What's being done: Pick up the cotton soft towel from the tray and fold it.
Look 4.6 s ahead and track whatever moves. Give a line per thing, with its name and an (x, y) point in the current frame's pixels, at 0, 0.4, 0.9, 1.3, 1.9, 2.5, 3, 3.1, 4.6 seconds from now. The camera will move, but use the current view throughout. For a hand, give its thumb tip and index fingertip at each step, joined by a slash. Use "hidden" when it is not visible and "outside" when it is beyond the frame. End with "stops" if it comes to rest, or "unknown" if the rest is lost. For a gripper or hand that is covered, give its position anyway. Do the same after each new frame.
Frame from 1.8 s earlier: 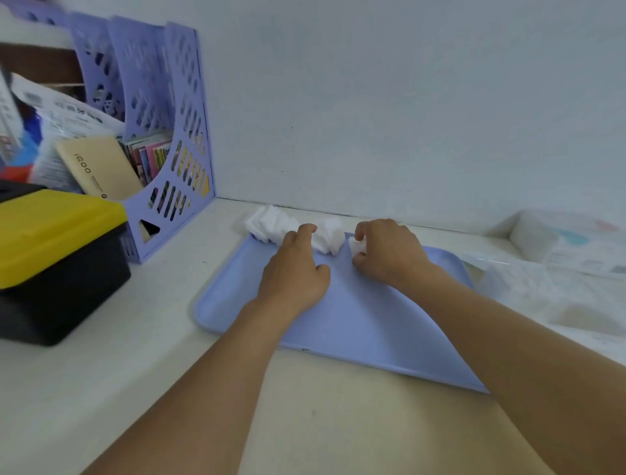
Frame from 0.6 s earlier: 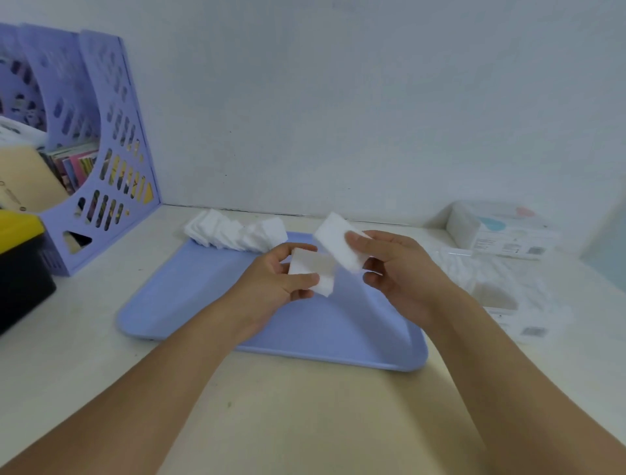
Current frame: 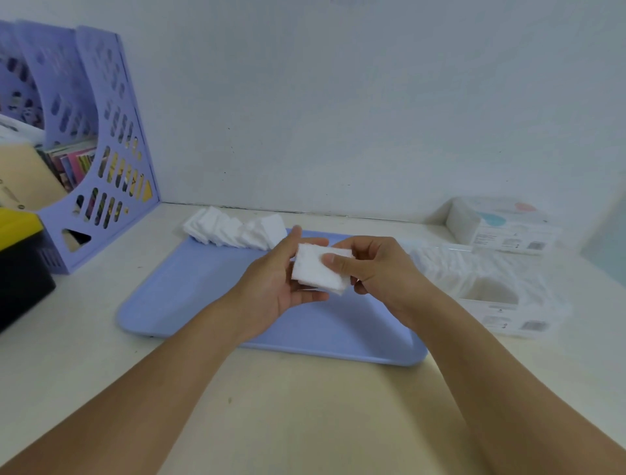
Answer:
stack of white cotton towels: (321, 267) (317, 259) (318, 263) (318, 267) (315, 267) (295, 251) (219, 223) (223, 229) (308, 256)
left hand: (304, 237)/(327, 246) (308, 250)/(316, 230) (309, 249)/(310, 234) (305, 244)/(312, 245) (305, 243)/(302, 236) (285, 239)/(291, 234) (203, 215)/(205, 219) (209, 221)/(213, 225) (307, 252)/(305, 253)
right hand: (327, 259)/(329, 261) (330, 245)/(322, 249) (332, 261)/(324, 252) (326, 258)/(316, 256) (330, 231)/(303, 251) (304, 200)/(282, 215) (253, 249)/(265, 216) (257, 250)/(264, 220) (351, 221)/(344, 218)

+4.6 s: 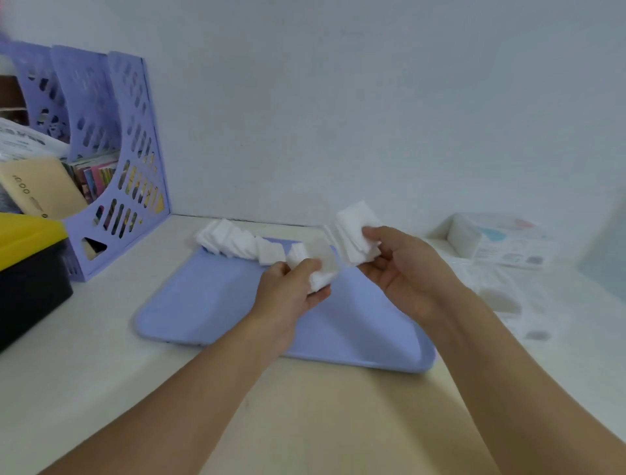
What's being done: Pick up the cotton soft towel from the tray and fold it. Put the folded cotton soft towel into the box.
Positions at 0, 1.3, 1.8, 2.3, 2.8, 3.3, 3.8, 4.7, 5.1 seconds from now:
stack of white cotton towels: (319, 266) (348, 255) (340, 251) (337, 254) (338, 255) (330, 252) (325, 256) (500, 250) (496, 308)
left hand: (319, 263)/(315, 264) (328, 248)/(342, 255) (317, 257)/(328, 259) (318, 259)/(326, 264) (325, 256)/(331, 262) (326, 260)/(324, 259) (322, 247)/(330, 249) (498, 313)/(463, 262) (455, 324)/(439, 321)
right hand: (362, 233)/(355, 230) (359, 248)/(362, 248) (356, 247)/(358, 230) (349, 255)/(352, 244) (351, 252)/(355, 246) (342, 244)/(341, 252) (334, 253)/(339, 250) (486, 234)/(491, 248) (470, 305)/(509, 303)

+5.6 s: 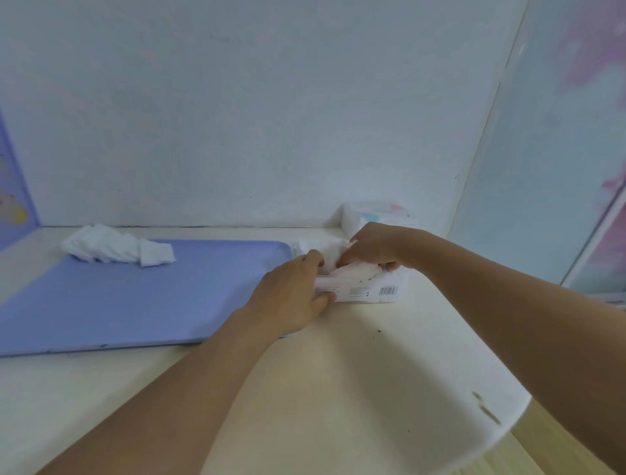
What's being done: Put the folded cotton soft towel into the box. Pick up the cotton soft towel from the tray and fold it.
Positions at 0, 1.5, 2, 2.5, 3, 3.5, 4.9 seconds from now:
stack of white cotton towels: (354, 269) (361, 258) hidden hidden hidden hidden hidden
stack of white cotton towels: (112, 246) (112, 246) (112, 246) (112, 246) (112, 246) (118, 246) (218, 281)
left hand: (332, 290)/(325, 265) (342, 263)/(341, 248) (346, 243)/(338, 261) (313, 262)/(320, 234) (288, 235)/(284, 219) (85, 226)/(22, 221) (209, 265)/(199, 261)
right hand: (337, 264)/(349, 252) (350, 245)/(357, 254) (349, 265)/(359, 267) (335, 257)/(340, 275) (291, 232)/(311, 250) (121, 273)/(164, 229) (234, 292)/(222, 276)

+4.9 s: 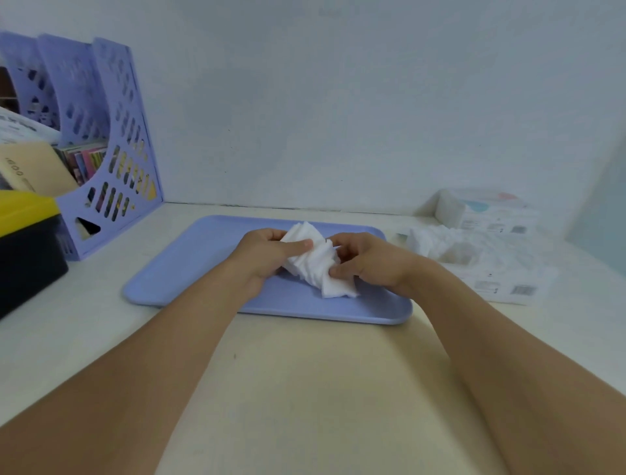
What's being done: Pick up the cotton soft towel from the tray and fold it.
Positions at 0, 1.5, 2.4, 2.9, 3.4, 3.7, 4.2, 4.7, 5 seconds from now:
stack of white cotton towels: (316, 261) (334, 248) (340, 239) (340, 220) (336, 232) (333, 228) (337, 235) (317, 229) (254, 205)
left hand: (311, 244)/(299, 240) (294, 216)/(282, 219) (321, 216)/(334, 222) (307, 222)/(315, 214) (315, 220)/(330, 218) (301, 219)/(320, 220) (314, 215)/(333, 218) (327, 202)/(347, 205) (258, 191)/(254, 196)
right hand: (334, 273)/(321, 256) (346, 253)/(337, 235) (337, 238)/(348, 209) (357, 207)/(362, 198) (333, 227)/(342, 209) (335, 223)/(347, 210) (334, 227)/(345, 205) (322, 175)/(314, 166) (312, 207)/(319, 213)

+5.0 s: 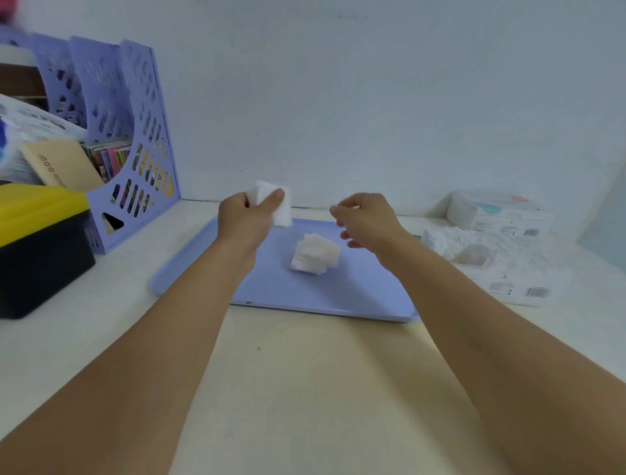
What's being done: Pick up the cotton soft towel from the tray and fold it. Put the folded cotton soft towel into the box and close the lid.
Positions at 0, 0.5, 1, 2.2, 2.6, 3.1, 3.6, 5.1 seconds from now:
stack of white cotton towels: (274, 204) (268, 232) (346, 247) (351, 227) (348, 234) (350, 234) (345, 230) (354, 219)
left hand: (278, 191)/(273, 195) (272, 218)/(257, 224) (342, 242)/(350, 241) (336, 226)/(348, 233) (333, 232)/(342, 238) (337, 236)/(351, 240) (332, 222)/(343, 230) (350, 221)/(364, 203)
right hand: (330, 207)/(336, 213) (299, 276)/(302, 262) (348, 256)/(341, 242) (354, 223)/(363, 213) (353, 219)/(359, 210) (355, 226)/(354, 217) (354, 225)/(366, 205) (352, 206)/(336, 209)

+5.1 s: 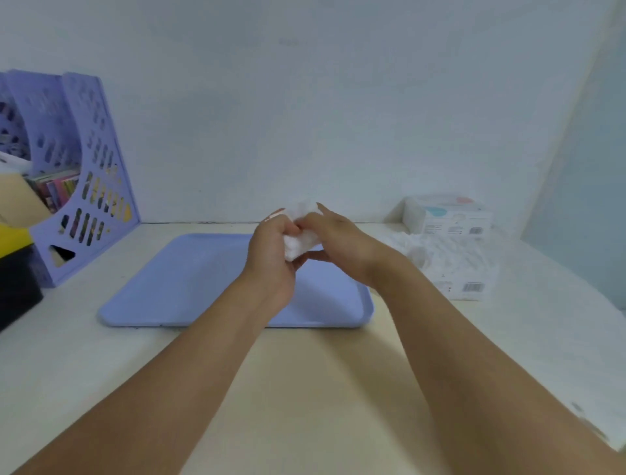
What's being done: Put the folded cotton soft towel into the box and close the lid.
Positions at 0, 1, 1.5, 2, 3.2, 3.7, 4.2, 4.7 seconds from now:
stack of white cotton towels: (300, 233) (413, 254) (428, 261) hidden hidden hidden hidden hidden
clear plastic towel box: (448, 265) (448, 265) (446, 272) (438, 274) (423, 279) (413, 276) (411, 280) (410, 269)
left hand: (296, 235)/(308, 217) (407, 277)/(389, 235) (404, 268)/(401, 267) (397, 265)/(395, 266) (398, 242)/(391, 249) (396, 246)/(398, 230) (402, 252)/(392, 230) (371, 232)/(366, 213)
right hand: (296, 222)/(284, 224) (407, 251)/(425, 244) (409, 263)/(428, 252) (382, 235)/(403, 243) (405, 247)/(412, 225) (400, 226)/(385, 236) (398, 234)/(391, 233) (407, 224)/(402, 219)

